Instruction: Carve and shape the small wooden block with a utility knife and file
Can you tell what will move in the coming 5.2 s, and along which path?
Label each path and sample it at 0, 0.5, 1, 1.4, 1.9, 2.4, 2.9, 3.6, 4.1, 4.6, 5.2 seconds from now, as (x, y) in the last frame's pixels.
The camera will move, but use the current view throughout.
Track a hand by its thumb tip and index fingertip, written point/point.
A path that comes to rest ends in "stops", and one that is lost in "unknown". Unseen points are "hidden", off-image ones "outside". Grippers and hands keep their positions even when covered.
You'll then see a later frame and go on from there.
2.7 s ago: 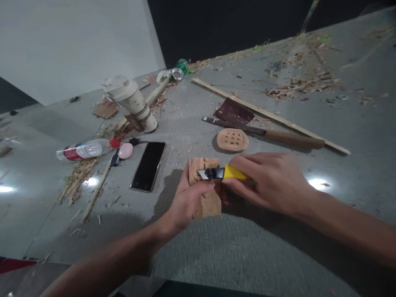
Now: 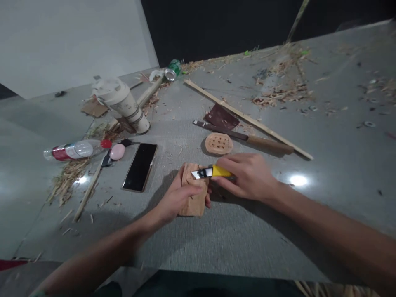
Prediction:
rectangular wooden block: (194, 190) (194, 187) (191, 185) (189, 191) (196, 188) (198, 174) (201, 176) (203, 181) (203, 177) stops
yellow utility knife: (217, 171) (220, 166) (218, 163) (223, 165) (251, 142) (222, 166) (221, 171) (223, 165) (220, 176) (220, 175) (221, 172)
left hand: (208, 187)/(198, 172) (205, 185)/(197, 171) (199, 183)/(198, 169) (195, 190)/(203, 179) (206, 192)/(209, 176) (214, 174)/(206, 150) (215, 176)/(212, 157) (214, 169)/(209, 157) (220, 179)/(208, 154) (221, 180)/(210, 156) (219, 172)/(208, 155)
right hand: (213, 177)/(221, 173) (215, 169)/(225, 169) (214, 166)/(223, 165) (218, 171)/(225, 165) (245, 145)/(248, 147) (223, 171)/(225, 169) (222, 177)/(224, 174) (222, 173)/(228, 173) (220, 182)/(227, 183) (220, 182)/(228, 183) (220, 178)/(227, 182)

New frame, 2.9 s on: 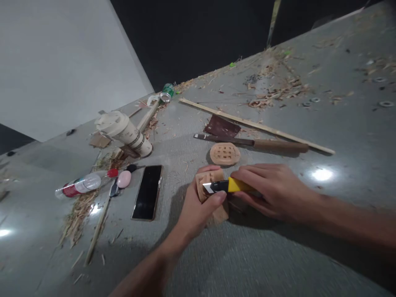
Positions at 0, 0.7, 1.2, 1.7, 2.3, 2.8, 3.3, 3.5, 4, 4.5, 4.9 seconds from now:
left hand: (227, 193)/(219, 171) (225, 185)/(216, 172) (233, 195)/(215, 169) (235, 197)/(217, 170) (231, 188)/(215, 169) (228, 186)/(213, 170) (235, 193)/(216, 169) (231, 188)/(212, 170) (232, 191)/(213, 171) (234, 193)/(212, 169) (236, 192)/(217, 171)
right hand: (235, 192)/(236, 188) (234, 188)/(240, 186) (234, 198)/(242, 198) (235, 198)/(244, 198) (233, 194)/(242, 196) (234, 193)/(244, 192) (235, 198)/(243, 198) stops

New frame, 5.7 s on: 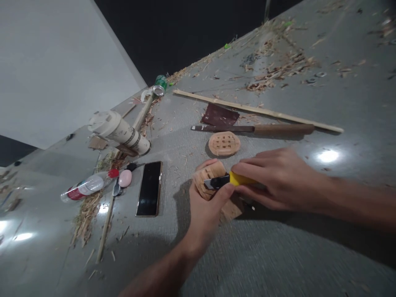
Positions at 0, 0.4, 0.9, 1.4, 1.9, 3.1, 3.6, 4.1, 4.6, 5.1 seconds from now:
rectangular wooden block: (217, 190) (220, 191) (220, 191) (221, 191) (220, 189) (219, 195) (215, 190) (216, 190) (223, 176) (223, 178)
yellow utility knife: (233, 178) (236, 179) (237, 180) (237, 180) (235, 179) (239, 163) (238, 161) (234, 176) (241, 169) (238, 172)
left hand: (232, 181)/(216, 165) (238, 185)/(221, 165) (238, 186)/(223, 165) (238, 184)/(221, 165) (234, 181)/(217, 164) (233, 186)/(214, 168) (229, 183)/(210, 160) (232, 185)/(215, 160) (239, 170)/(221, 150) (240, 177)/(222, 154)
right hand: (234, 186)/(243, 183) (239, 187)/(246, 182) (241, 188)/(245, 183) (240, 187)/(246, 183) (237, 183)/(243, 180) (239, 168)/(242, 167) (235, 167)/(240, 170) (235, 182)/(238, 176) (243, 173)/(249, 172) (241, 177)/(244, 175)

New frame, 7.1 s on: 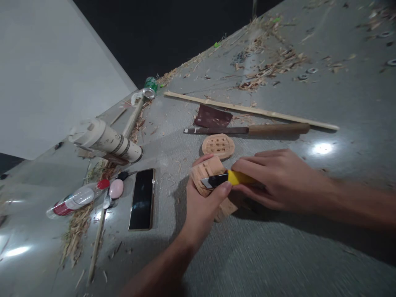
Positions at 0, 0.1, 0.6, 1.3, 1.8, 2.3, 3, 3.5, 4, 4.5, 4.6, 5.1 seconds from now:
rectangular wooden block: (213, 187) (214, 187) (215, 188) (216, 189) (220, 196) (217, 190) stops
yellow utility knife: (231, 177) (233, 178) (236, 176) (234, 175) (237, 162) (236, 180) (235, 181) (234, 179) stops
left hand: (232, 181)/(213, 157) (234, 182)/(214, 158) (234, 183)/(216, 159) (231, 177)/(216, 160) (237, 183)/(219, 165) (238, 186)/(217, 161) (240, 188)/(220, 161) (238, 181)/(220, 162) (233, 179)/(216, 161) (234, 180)/(217, 163) (235, 181)/(217, 163) (235, 179)/(220, 162)
right hand: (234, 185)/(243, 183) (234, 186)/(243, 184) (238, 183)/(241, 179) (236, 180)/(244, 177) (239, 170)/(247, 168) (238, 188)/(245, 184) (238, 189)/(242, 183) (236, 190)/(241, 183) (233, 185)/(241, 181) (236, 186)/(241, 185) (235, 187)/(241, 184) (234, 187)/(244, 186)

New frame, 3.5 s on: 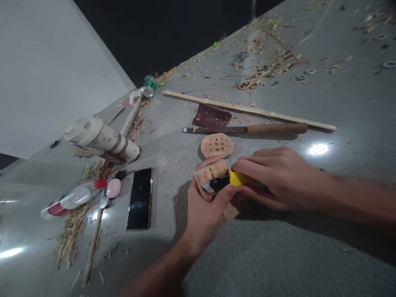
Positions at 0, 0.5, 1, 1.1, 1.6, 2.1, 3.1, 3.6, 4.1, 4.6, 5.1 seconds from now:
yellow utility knife: (233, 178) (231, 177) (232, 178) (232, 178) (231, 177) (230, 178) (230, 176) (230, 176) (227, 171) (232, 177) (232, 178)
left hand: (237, 181)/(219, 161) (232, 179)/(215, 160) (232, 179)/(216, 162) (233, 180)/(216, 162) (234, 178)/(219, 162) (230, 178)/(216, 163) (228, 176)/(215, 160) (229, 175)/(219, 160) (223, 171)/(215, 160) (232, 182)/(217, 161) (230, 179)/(216, 164)
right hand: (235, 189)/(240, 182) (232, 184)/(240, 180) (234, 186)/(239, 184) (234, 186)/(239, 183) (233, 186)/(242, 186) (229, 186)/(241, 187) (228, 186)/(241, 187) (230, 185)/(240, 184) (226, 179)/(230, 178) (232, 186)/(240, 183) (230, 186)/(241, 185)

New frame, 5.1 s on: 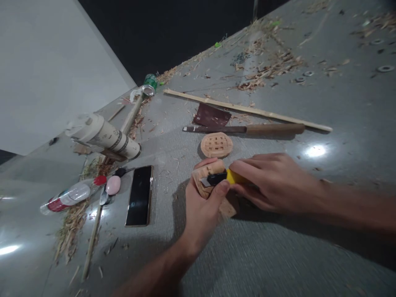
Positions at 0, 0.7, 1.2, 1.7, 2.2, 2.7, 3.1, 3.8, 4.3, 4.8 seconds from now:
left hand: (229, 176)/(215, 162) (231, 178)/(217, 161) (232, 179)/(217, 160) (233, 181)/(217, 160) (229, 176)/(218, 163) (222, 173)/(215, 163) (224, 173)/(214, 161) (226, 175)/(221, 168) (231, 180)/(217, 162) (236, 182)/(221, 162)

